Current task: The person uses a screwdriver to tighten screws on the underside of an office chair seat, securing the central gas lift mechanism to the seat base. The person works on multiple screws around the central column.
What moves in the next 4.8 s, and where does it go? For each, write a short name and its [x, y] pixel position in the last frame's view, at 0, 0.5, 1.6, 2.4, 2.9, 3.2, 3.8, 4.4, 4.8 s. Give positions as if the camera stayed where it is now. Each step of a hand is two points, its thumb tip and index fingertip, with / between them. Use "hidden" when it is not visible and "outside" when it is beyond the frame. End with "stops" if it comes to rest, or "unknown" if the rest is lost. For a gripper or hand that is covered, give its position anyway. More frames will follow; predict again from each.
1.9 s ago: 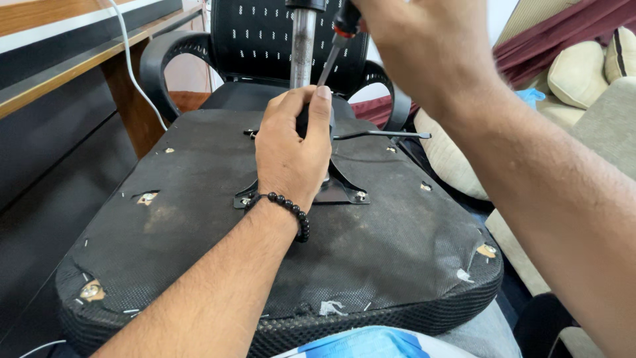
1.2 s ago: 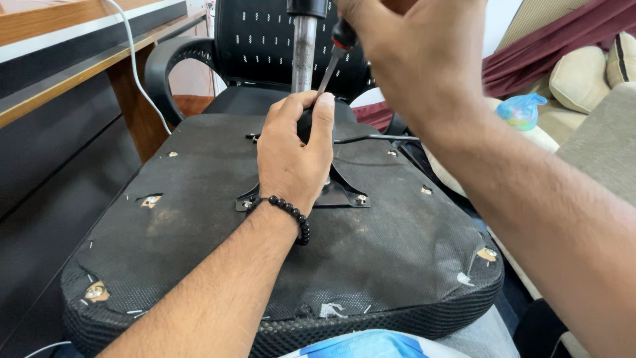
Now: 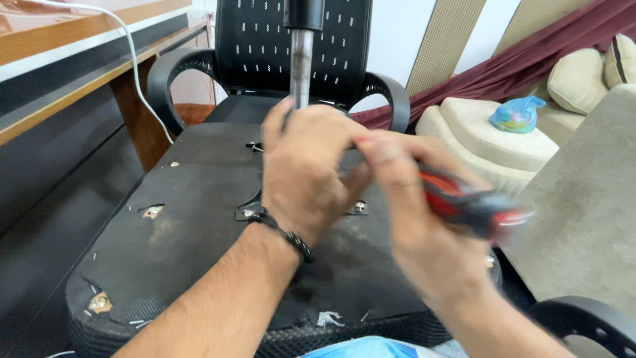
red and black screwdriver: [442, 194] [396, 204] [397, 227] [389, 208] [394, 212] [389, 203] [396, 204] [388, 205] [395, 206]
left hand: [370, 161]/[363, 146] [363, 217]/[340, 199] [316, 220]/[310, 199] [328, 218]/[336, 201] [341, 220]/[336, 213] [337, 220]/[334, 219] [343, 217]/[340, 220] [336, 217]/[334, 219] [336, 218]/[335, 218]
right hand: [386, 133]/[371, 144] [360, 185]/[364, 193] [348, 224]/[372, 222] [365, 213]/[387, 181] [392, 204]/[426, 171] [396, 196]/[425, 176] [378, 206]/[408, 182] [382, 221]/[396, 178] [385, 212]/[413, 175]

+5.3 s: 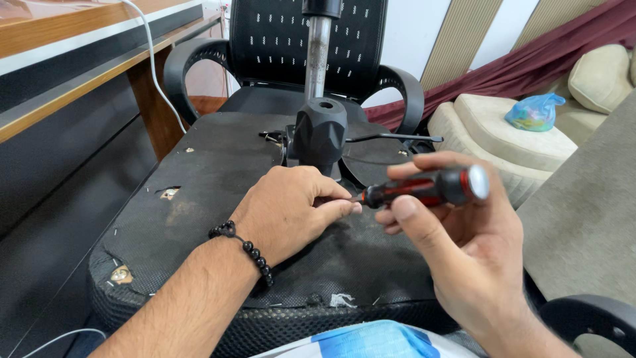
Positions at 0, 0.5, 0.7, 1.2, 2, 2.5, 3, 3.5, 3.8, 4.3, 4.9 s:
red and black screwdriver: [407, 190] [408, 194] [407, 188] [413, 195] [396, 159] [373, 166] [386, 163] [397, 173] [393, 163] [391, 173] [399, 170]
left hand: [357, 208]/[348, 210] [350, 208]/[350, 207] [355, 210]/[348, 202] [353, 208]/[350, 196] [342, 200]/[346, 198] [341, 201]/[340, 211] [347, 201]/[347, 202] [347, 204]/[345, 210] [341, 203]/[348, 202] [357, 198]/[351, 205] [347, 198]/[352, 203]
right hand: [407, 204]/[423, 168] [408, 208]/[422, 159] [401, 205]/[414, 168] [394, 200]/[418, 181] [384, 181]/[391, 139] [366, 199]/[367, 164] [368, 192]/[376, 163] [367, 190]/[373, 165] [374, 187]/[377, 155] [363, 196]/[372, 166] [370, 189]/[376, 156]

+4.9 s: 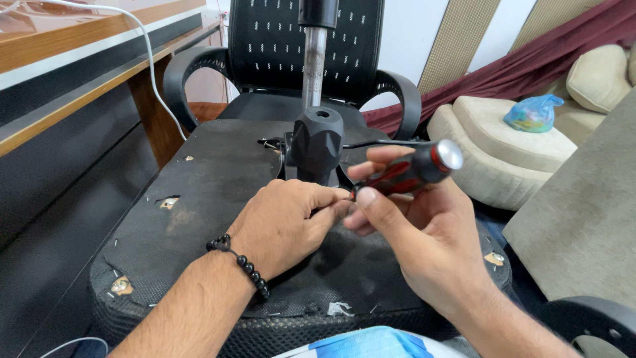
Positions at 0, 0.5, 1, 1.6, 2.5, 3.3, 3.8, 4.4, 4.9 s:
red and black screwdriver: [396, 177] [394, 174] [395, 176] [393, 180] [399, 194] [397, 181] [396, 186] [404, 190] [407, 205]
right hand: [367, 196]/[373, 163] [372, 193]/[372, 160] [370, 199]/[369, 166] [366, 196]/[371, 174] [362, 198]/[374, 182] [367, 198]/[375, 176] [361, 201]/[373, 181] [372, 193]/[381, 176] [365, 196]/[377, 189]

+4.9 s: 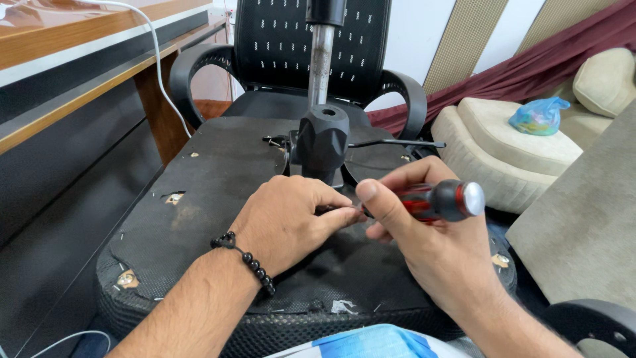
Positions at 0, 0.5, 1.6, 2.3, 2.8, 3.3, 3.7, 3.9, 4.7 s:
red and black screwdriver: [412, 203] [400, 186] [394, 169] [402, 177] [403, 176] [387, 166] [399, 170] stops
left hand: [354, 214]/[354, 212] [351, 207]/[350, 209] [346, 203]/[349, 199] [349, 208]/[349, 208] [347, 205]/[352, 207] [341, 204]/[343, 207] [346, 200]/[352, 199] stops
right hand: [370, 194]/[382, 187] [364, 202]/[376, 180] [383, 193]/[377, 157] [371, 195]/[379, 175] [369, 195]/[375, 174] [372, 196]/[373, 163] [371, 194]/[370, 164] [368, 194]/[367, 174] [369, 197]/[367, 167]

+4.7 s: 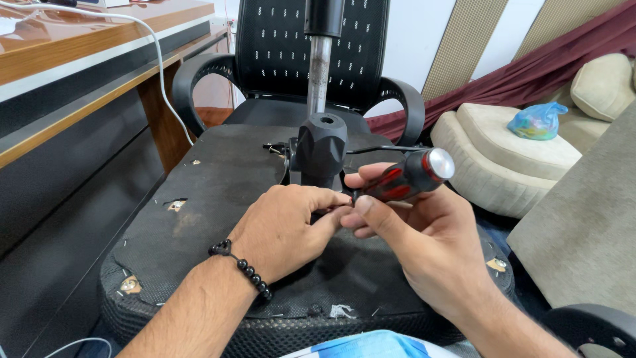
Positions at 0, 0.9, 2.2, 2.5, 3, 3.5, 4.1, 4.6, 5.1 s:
red and black screwdriver: [394, 182] [393, 192] [394, 185] [389, 185] [380, 183] [382, 184] [389, 199] [394, 187] [403, 182]
left hand: [342, 213]/[350, 205] [347, 216]/[344, 217] [347, 217]/[348, 214] [345, 214]/[349, 215] [342, 212]/[348, 213] [342, 214]/[346, 217] [348, 218]/[349, 213] [349, 216]/[347, 219] [345, 217]/[349, 207]
right hand: [365, 205]/[364, 175] [365, 212]/[368, 189] [370, 208]/[375, 180] [370, 210]/[375, 178] [369, 213]/[368, 179] [369, 218]/[365, 173] [368, 221]/[365, 185] [362, 210]/[368, 186] [377, 203]/[371, 173]

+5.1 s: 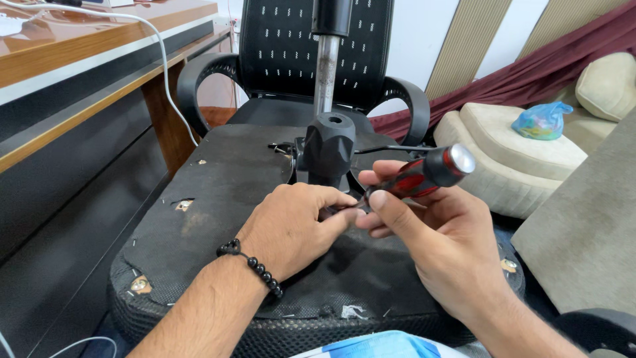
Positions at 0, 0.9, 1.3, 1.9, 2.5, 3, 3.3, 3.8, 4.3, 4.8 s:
red and black screwdriver: [409, 181] [417, 194] [403, 186] [409, 188] [397, 177] [412, 188] [404, 182] [391, 168] [393, 171] [399, 176]
left hand: [351, 217]/[354, 207] [357, 214]/[355, 213] [349, 214]/[346, 208] [350, 209]/[354, 206] [352, 212]/[350, 208] [357, 213]/[354, 215] [354, 215]/[353, 215] [345, 206]/[342, 218] [353, 209]/[345, 222] [359, 208]/[347, 225]
right hand: [384, 202]/[377, 172] [382, 198]/[385, 183] [367, 205]/[376, 188] [373, 201]/[373, 180] [375, 202]/[377, 178] [380, 195]/[390, 181] [381, 201]/[387, 175] [360, 188]/[366, 165] [358, 191]/[363, 175] [361, 190]/[368, 179]

